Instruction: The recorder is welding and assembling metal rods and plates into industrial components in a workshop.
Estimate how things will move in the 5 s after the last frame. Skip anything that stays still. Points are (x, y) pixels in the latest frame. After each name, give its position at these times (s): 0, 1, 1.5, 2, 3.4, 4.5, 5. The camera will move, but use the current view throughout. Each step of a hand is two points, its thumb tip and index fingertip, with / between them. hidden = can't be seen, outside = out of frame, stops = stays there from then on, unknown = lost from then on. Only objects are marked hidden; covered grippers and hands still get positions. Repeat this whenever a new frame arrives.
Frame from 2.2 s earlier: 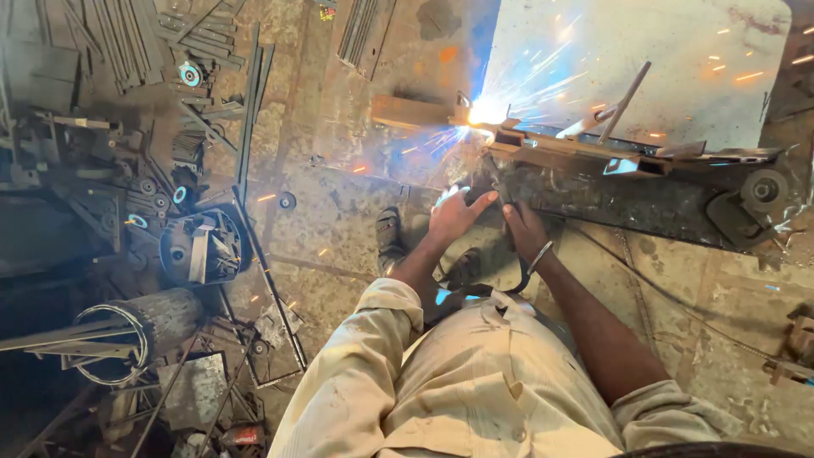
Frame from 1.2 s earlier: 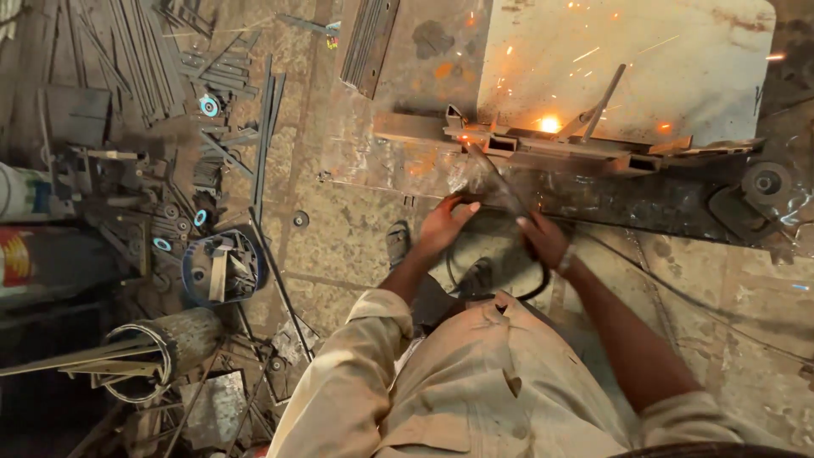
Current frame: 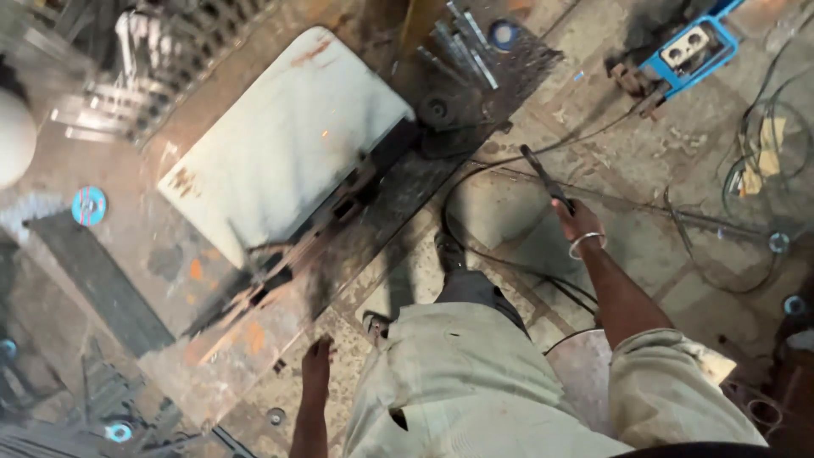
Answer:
black welding electrode holder: (548, 182) (374, 26) (366, 34) (321, 99) stops
left hand: (326, 337)/(331, 339) (352, 322)/(350, 324) (288, 347)/(284, 343) (207, 311)/(192, 323) (181, 306)/(168, 327) (185, 325)/(147, 335) (180, 338)/(167, 351)
right hand: (552, 203)/(567, 209) (389, 49)/(390, 21) (370, 34)/(376, 36) (233, 259)/(229, 223) (347, 268)/(337, 252) (360, 185)/(361, 176) (316, 163)/(320, 144)

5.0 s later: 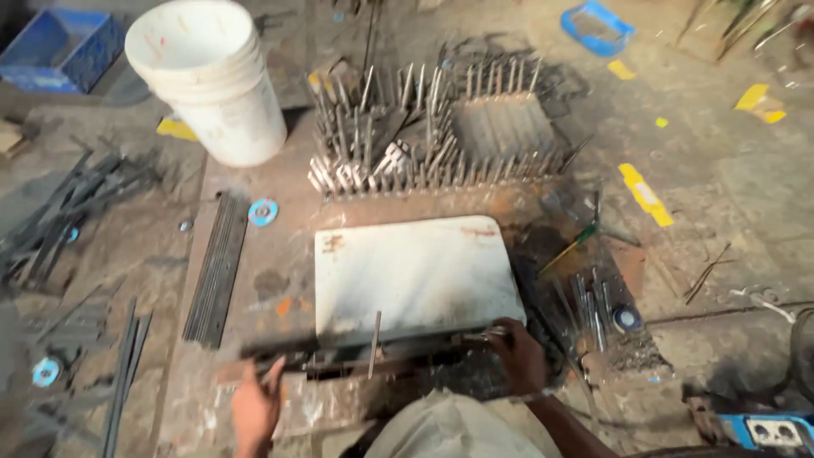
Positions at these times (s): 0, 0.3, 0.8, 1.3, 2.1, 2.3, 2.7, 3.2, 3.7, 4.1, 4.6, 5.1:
flat steel bracket with two rod legs: (401, 343) (401, 343) (401, 343) (372, 348) (399, 246) (400, 250) (404, 251) (402, 248) (390, 276) (396, 297) (391, 153) (378, 133)
left hand: (275, 362)/(252, 362) (173, 376)/(206, 359) (196, 436)/(223, 427) (342, 364)/(340, 352) (378, 262)/(380, 260) (385, 268)/(378, 249) (339, 316)/(314, 322) (339, 316)/(317, 320) (318, 313)/(308, 321) (325, 311)/(312, 320) (365, 182)/(340, 208) (404, 122)/(402, 125)
right hand: (491, 331)/(499, 320) (529, 333)/(537, 332) (495, 375)/(491, 383) (406, 358)/(411, 346) (426, 260)/(426, 251) (474, 287)/(476, 272) (475, 322)/(481, 291) (473, 314)/(477, 289) (482, 292)/(492, 295) (482, 275)/(494, 279) (444, 64)/(451, 55) (521, 263)/(527, 238)

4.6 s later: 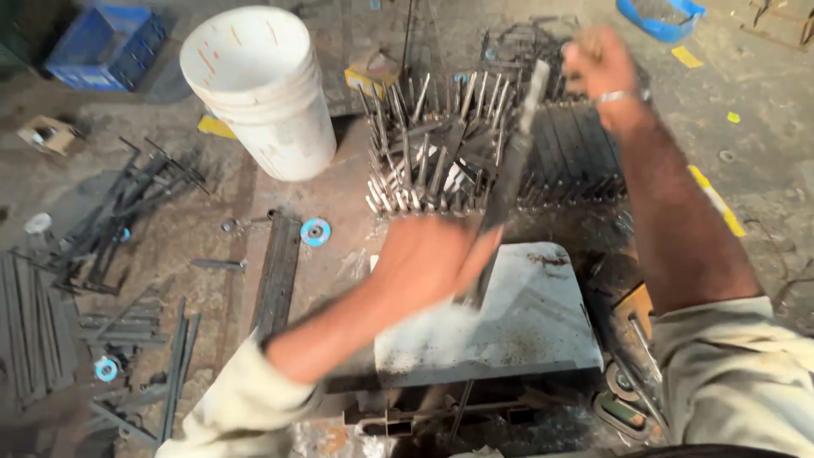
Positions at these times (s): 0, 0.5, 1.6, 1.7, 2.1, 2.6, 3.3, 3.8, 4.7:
flat steel bracket with two rod legs: (506, 184) (452, 135) hidden hidden hidden hidden hidden hidden hidden
steel bracket with shiny rod legs: hidden hidden hidden hidden (454, 162) (492, 142) (483, 142) (487, 98) (466, 159)
left hand: (496, 239)/(452, 263) (488, 124)/(484, 127) outside outside (285, 431)/(276, 419) (256, 395)/(251, 384) (269, 395)/(259, 383) (277, 392)/(268, 381) (264, 398)/(257, 387)
right hand: (568, 63)/(576, 51) (648, 328)/(652, 293) (450, 452)/(441, 425) (459, 401)/(451, 380) (473, 154)/(482, 146) (511, 85)/(539, 59) (503, 103)/(511, 103) (478, 18)/(495, 21) (496, 145)/(502, 128)

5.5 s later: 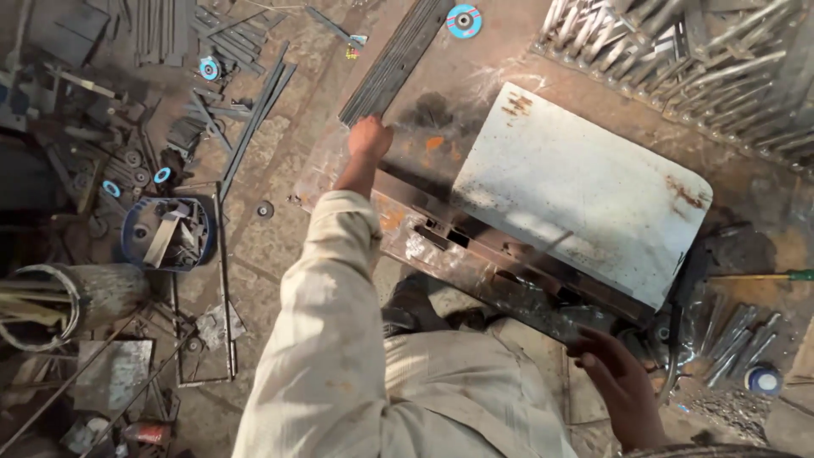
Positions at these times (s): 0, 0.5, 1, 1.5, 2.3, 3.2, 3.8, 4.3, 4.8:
flat steel strip with three holes: hidden hidden hidden (442, 47) (439, 73) (671, 288) (692, 285) (573, 242) (560, 242)
left hand: (392, 125)/(382, 121) (388, 124)/(385, 116) (390, 120)/(386, 112) (401, 121)/(394, 118) (415, 124)/(412, 122) (537, 346)/(518, 322) (588, 205)/(575, 202) (476, 180)/(474, 183) (470, 182)/(466, 191)
right hand: (586, 355)/(582, 330) (563, 332)/(563, 312) (545, 317)/(546, 303) (550, 333)/(556, 317) (579, 339)/(580, 317) (813, 330)/(785, 288) (813, 376)/(799, 376) (683, 293)/(678, 289) (676, 278)/(664, 279)

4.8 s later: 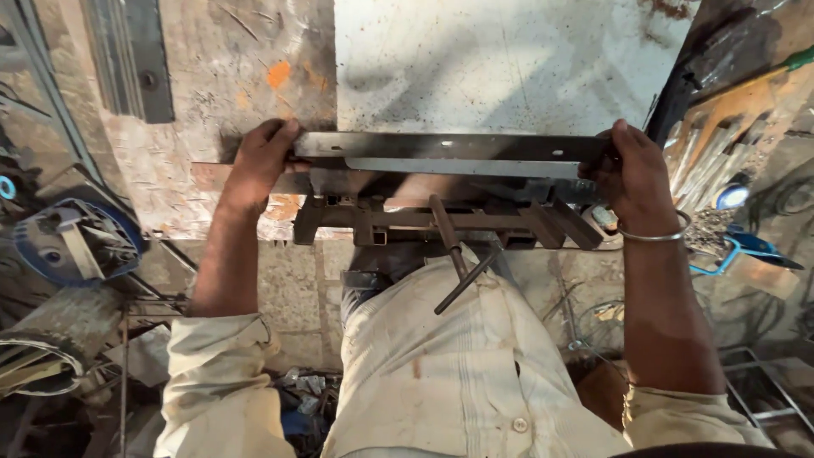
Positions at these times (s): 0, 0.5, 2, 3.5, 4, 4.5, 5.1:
flat steel strip with three holes: (446, 146) (446, 170) (444, 156) (459, 123) (484, 147) (493, 153) (521, 189)
left hand: (292, 122)/(304, 131) (336, 163)/(332, 159) (339, 170)/(333, 162) (376, 122)/(386, 119) (413, 136)/(415, 128) (435, 146)/(437, 145) (448, 185)/(465, 174)
right hand: (619, 128)/(605, 135) (562, 161)/(561, 152) (544, 173)/(546, 167) (430, 256)/(440, 239) (418, 201)/(474, 192) (434, 184)/(484, 185) (432, 176)/(492, 184)

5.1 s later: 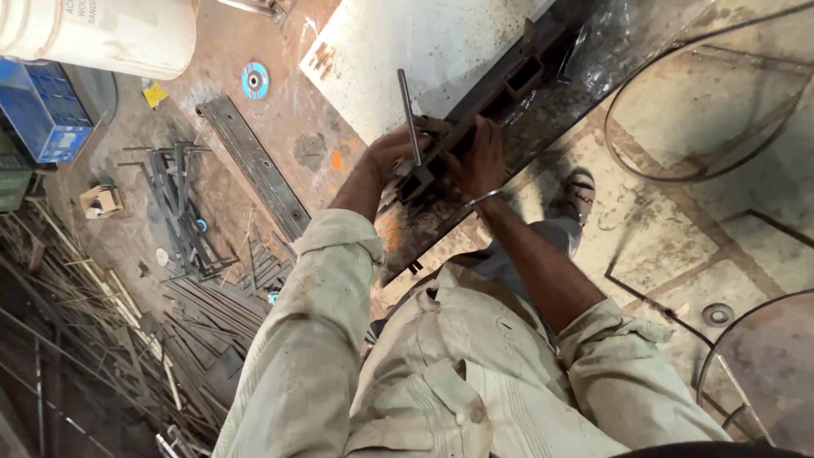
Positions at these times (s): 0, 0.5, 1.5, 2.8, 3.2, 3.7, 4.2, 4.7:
flat steel strip with three holes: (477, 92) (494, 103) (421, 110) (414, 90) (428, 87) (434, 118) (434, 126) (423, 141)
left hand: (426, 143)/(440, 127) (456, 153)/(465, 144) (443, 115)/(444, 119) (421, 112)/(420, 109) (453, 86)/(455, 85) (448, 93)/(447, 86) (410, 142)/(414, 124) (399, 134)/(408, 118)
right hand: (445, 155)/(477, 113) (453, 151)/(487, 124) (355, 134)/(343, 84) (370, 113)/(373, 87) (362, 93)/(387, 64) (403, 116)/(394, 106) (426, 93)/(430, 84) (422, 118)/(416, 97)

